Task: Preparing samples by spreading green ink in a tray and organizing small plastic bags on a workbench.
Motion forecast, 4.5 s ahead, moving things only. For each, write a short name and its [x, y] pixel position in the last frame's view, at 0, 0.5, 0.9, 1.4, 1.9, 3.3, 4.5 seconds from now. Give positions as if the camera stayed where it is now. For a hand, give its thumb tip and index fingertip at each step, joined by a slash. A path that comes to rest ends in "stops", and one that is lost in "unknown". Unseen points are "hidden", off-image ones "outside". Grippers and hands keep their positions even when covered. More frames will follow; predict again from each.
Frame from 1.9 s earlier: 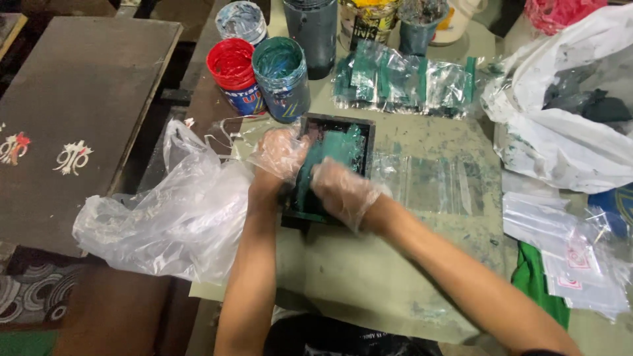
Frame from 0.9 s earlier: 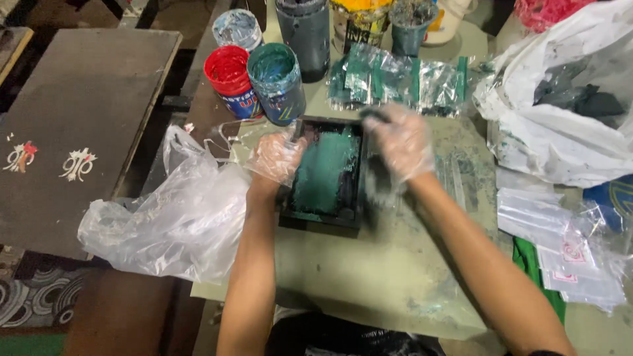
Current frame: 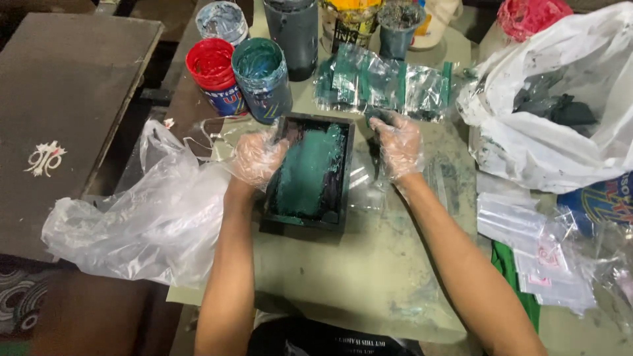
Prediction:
black screen-printing frame with green ink: [310, 172] [307, 167] [295, 140] [299, 102] [328, 142] [353, 142] [313, 174]
dark ink-soaked wad: [378, 116] [376, 118] [373, 118] [387, 114] [408, 102] [411, 97] [356, 130]
left hand: [289, 137]/[280, 136] [278, 137]/[272, 125] [267, 108]/[260, 95] [262, 64]/[237, 98] [296, 110]/[287, 109] [268, 136]/[300, 121] [283, 150]/[275, 146]
right hand: [366, 120]/[370, 122] [368, 124]/[372, 118] [368, 121]/[365, 115] [377, 116]/[378, 109] [396, 101]/[398, 99] [400, 95]/[399, 97] [354, 140]/[358, 137]

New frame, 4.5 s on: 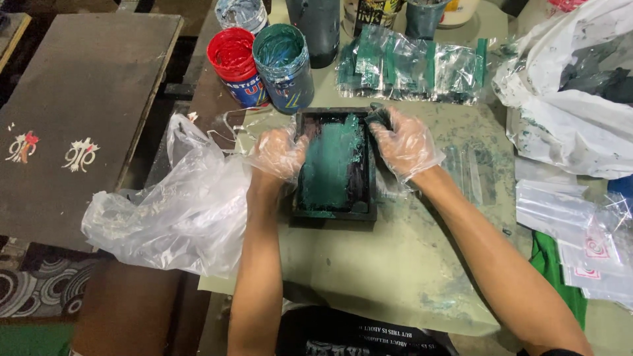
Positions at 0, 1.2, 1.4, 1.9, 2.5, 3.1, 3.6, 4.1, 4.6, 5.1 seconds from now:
dark ink-soaked wad: [379, 117] [371, 118] [353, 124] hidden hidden [329, 160] [325, 177] [330, 147] [330, 140] [325, 176]
left hand: [302, 140]/[294, 136] [303, 130]/[296, 139] [299, 130]/[293, 139] [297, 128]/[291, 140] stops
right hand: [377, 128]/[381, 124] [368, 123]/[372, 120] [351, 124]/[357, 129] [344, 135]/[349, 132] [334, 127]/[333, 122] [322, 173]/[326, 165] [322, 182]/[325, 178] [322, 163]/[324, 156] [324, 155]/[328, 148] [322, 184]/[327, 181]

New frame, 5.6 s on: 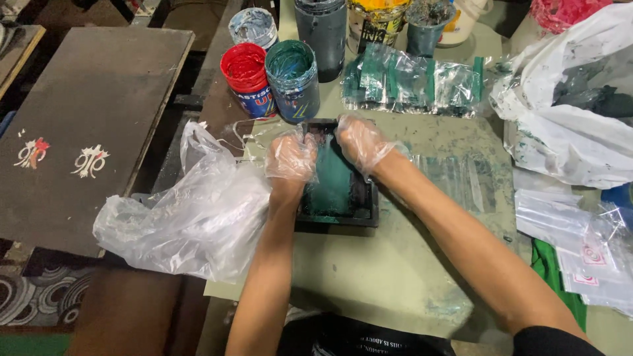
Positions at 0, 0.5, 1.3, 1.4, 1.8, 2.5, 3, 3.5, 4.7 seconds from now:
black screen-printing frame with green ink: [338, 173] [335, 170] [334, 172] [333, 170] [316, 160] [289, 146] [297, 148] [302, 150] [309, 149]
dark ink-soaked wad: [331, 183] [330, 185] [417, 114] [416, 115] [415, 116] [379, 131] [363, 166] [369, 155] [424, 125]
small clear plastic bag with green stripe: [396, 176] [396, 176] [396, 176] [396, 176] [396, 176] [396, 176] [363, 169] [372, 164] [382, 173]
left hand: [306, 134]/[300, 149] [303, 133]/[299, 147] [308, 140]/[299, 151] [306, 139]/[297, 148] [293, 130]/[287, 141] [272, 127]/[266, 136] [275, 129]/[265, 143] [278, 128]/[266, 144] [280, 126]/[271, 140]
right hand: [342, 137]/[344, 134] [326, 189]/[329, 182] [407, 114]/[408, 114] [408, 117]/[409, 118] [411, 116]/[413, 120] [372, 136]/[375, 137] [365, 175]/[364, 164] [374, 168]/[371, 159] [409, 128]/[412, 121]

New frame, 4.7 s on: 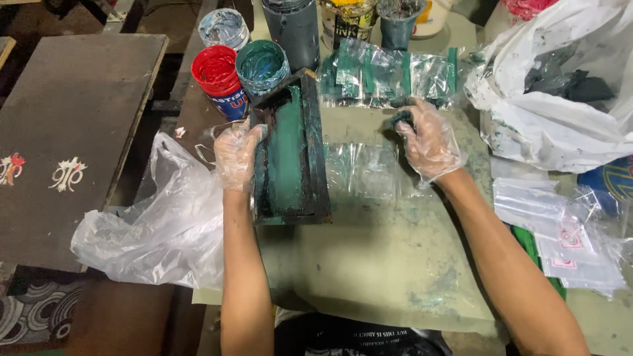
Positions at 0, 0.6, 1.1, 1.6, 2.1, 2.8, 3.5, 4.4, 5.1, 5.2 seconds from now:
black screen-printing frame with green ink: [290, 150] [287, 152] [332, 155] [391, 117] [363, 154] [384, 144] [360, 162] [355, 164] stops
dark ink-soaked wad: [402, 121] [446, 92] [448, 90] [460, 68] [415, 110] [447, 103] [414, 115] [404, 122] stops
left hand: [260, 128]/[250, 143] [259, 130]/[249, 146] [303, 120]/[297, 123] [351, 79]/[343, 98] [330, 123]/[320, 134] [352, 112]/[341, 121] [329, 128]/[319, 138] [327, 130]/[316, 140] stops
right hand: [388, 125]/[390, 117] [453, 86]/[456, 88] [434, 83]/[431, 81] [455, 71]/[461, 71] [414, 114]/[417, 121] [429, 99]/[433, 114] [403, 118]/[406, 123] [400, 126]/[402, 129] stops

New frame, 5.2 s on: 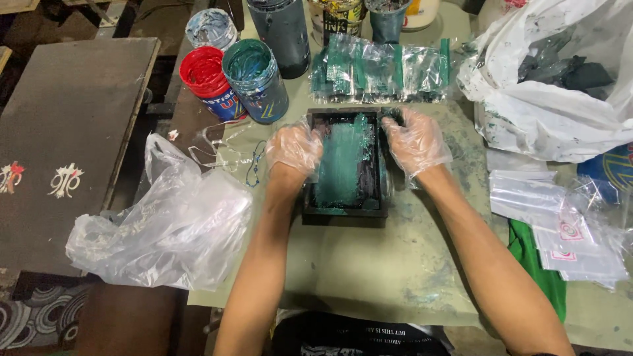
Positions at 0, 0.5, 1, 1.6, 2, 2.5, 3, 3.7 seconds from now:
dark ink-soaked wad: [392, 117] [365, 121] [363, 120] [350, 154] [342, 175] [343, 163] [344, 154] hidden
left hand: [315, 129]/[305, 141] [316, 124]/[302, 140] [311, 125]/[302, 144] [311, 126]/[304, 141] [311, 126]/[303, 141] [311, 130]/[302, 142] [311, 124]/[303, 142] [316, 125]/[292, 109]
right hand: [391, 125]/[395, 128] [366, 113]/[373, 119] [366, 129]/[371, 130] [342, 153]/[355, 154] [351, 194]/[350, 182] [347, 142]/[352, 137] [345, 170]/[351, 168] [349, 126]/[347, 135]

